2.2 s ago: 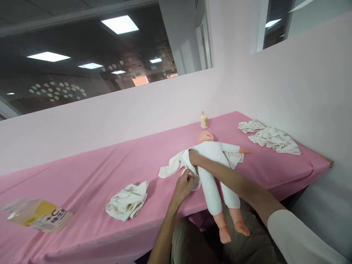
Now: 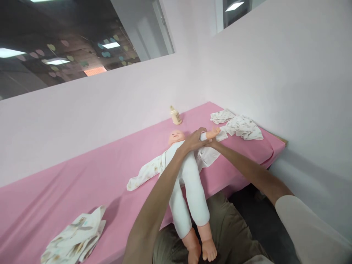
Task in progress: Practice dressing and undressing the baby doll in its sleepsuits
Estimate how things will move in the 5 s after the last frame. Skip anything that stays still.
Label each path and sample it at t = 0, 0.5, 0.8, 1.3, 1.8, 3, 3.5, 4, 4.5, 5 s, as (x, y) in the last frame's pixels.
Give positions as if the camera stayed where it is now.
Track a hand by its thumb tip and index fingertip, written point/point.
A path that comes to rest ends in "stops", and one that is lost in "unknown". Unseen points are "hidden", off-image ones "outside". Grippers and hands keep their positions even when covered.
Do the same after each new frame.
white patterned baby shirt: (208, 152) (208, 152) (210, 152) (210, 153) (208, 154) (201, 153) (197, 152) (181, 159) (187, 167) (191, 164)
left hand: (210, 141)/(207, 134) (209, 134)/(202, 139) (208, 137)/(203, 141) (210, 140)/(203, 142) (203, 149)/(203, 143) (164, 181)/(164, 178) (165, 180)/(165, 185) (178, 175)/(182, 172) (171, 154)/(172, 157) (169, 148)/(172, 145)

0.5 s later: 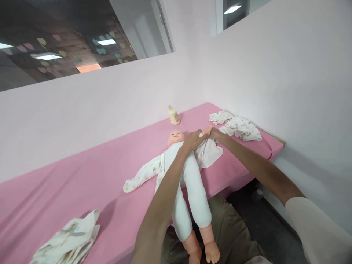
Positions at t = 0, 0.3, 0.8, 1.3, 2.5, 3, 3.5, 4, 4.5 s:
white patterned baby shirt: (208, 153) (210, 153) (210, 153) (208, 155) (201, 153) (197, 152) (182, 160) (187, 168) (191, 165)
left hand: (209, 134)/(202, 139) (208, 137)/(203, 142) (209, 141)/(203, 143) (202, 149)/(202, 143) (163, 182)/(163, 180) (164, 181)/(164, 186) (178, 176)/(182, 173) (170, 154)/(171, 157) (168, 149)/(171, 146)
right hand: (203, 134)/(206, 135) (209, 137)/(210, 135) (212, 135)/(212, 135) (208, 138)/(209, 139) (208, 165)/(206, 160) (204, 163)/(203, 161) (186, 181)/(185, 184) (182, 150)/(183, 149) (183, 140)/(183, 145)

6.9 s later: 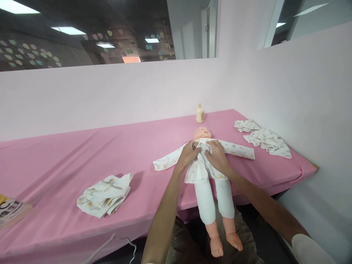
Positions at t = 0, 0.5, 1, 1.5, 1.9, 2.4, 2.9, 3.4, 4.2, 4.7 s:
white patterned baby shirt: (204, 159) (206, 153) (206, 149) (206, 148) (206, 149) (209, 151) stops
left hand: (200, 148)/(200, 147) (198, 151)/(200, 155) (201, 151)/(204, 152) (202, 153)/(204, 156) (202, 150)/(204, 154) (203, 153)/(204, 153) (205, 165)/(206, 166) (204, 159)/(205, 158) (206, 161)/(208, 166) (205, 159)/(207, 165)
right hand: (208, 151)/(204, 144) (215, 152)/(211, 152) (211, 148)/(209, 148) (208, 154)/(203, 153) (206, 156)/(200, 155) (215, 169)/(210, 165) (217, 167)/(215, 164) (217, 158)/(213, 159) (211, 162)/(206, 161) (211, 165)/(206, 159)

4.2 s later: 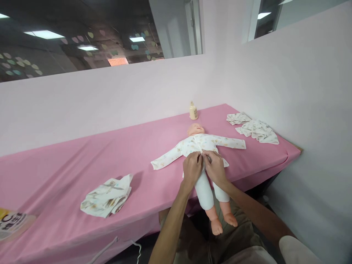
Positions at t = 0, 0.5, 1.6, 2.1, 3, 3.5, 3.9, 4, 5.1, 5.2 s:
white patterned baby shirt: (200, 147) (201, 147) (202, 150) (201, 145) (199, 141) stops
white patterned baby pants: (107, 196) (107, 196) (107, 196) (107, 196) (107, 196) (107, 196) (108, 194) (108, 193) (200, 170) (197, 171)
left hand: (200, 155)/(203, 159) (199, 153)/(201, 159) (187, 175)/(189, 174) (180, 153)/(181, 153) (180, 156)/(183, 150) (175, 160)/(174, 152) (125, 194)/(119, 195) (122, 195)/(120, 194) (174, 169)/(175, 164) (164, 164)/(165, 159)
right hand: (205, 155)/(200, 155) (205, 158)/(200, 153) (223, 163)/(220, 165) (221, 144)/(218, 147) (218, 145)/(216, 145) (217, 146)/(218, 148) (221, 147)/(220, 148) (223, 147)/(222, 148) (208, 146)/(200, 143) (210, 147)/(203, 145)

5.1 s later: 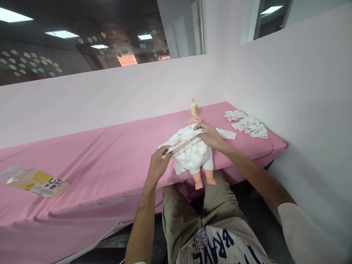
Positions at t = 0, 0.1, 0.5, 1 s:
left hand: (172, 151)/(173, 148) (164, 146)/(165, 143) (177, 129)/(176, 125) (172, 123)/(173, 119)
right hand: (199, 134)/(193, 132) (201, 136)/(195, 134) (187, 135)/(186, 132) (193, 137)/(197, 142)

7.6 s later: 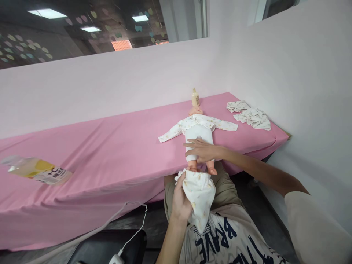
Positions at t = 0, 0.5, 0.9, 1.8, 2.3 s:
white patterned baby pants: (199, 194) (198, 189) (198, 187) (197, 166) (194, 155)
left hand: (188, 171)/(193, 169) (183, 163)/(189, 157) (185, 165)/(190, 159) (197, 171)/(185, 162) (188, 168)/(184, 159)
right hand: (197, 161)/(186, 159) (189, 184)/(187, 174) (189, 172)/(185, 167) (194, 155)/(195, 154) (192, 138)/(194, 139)

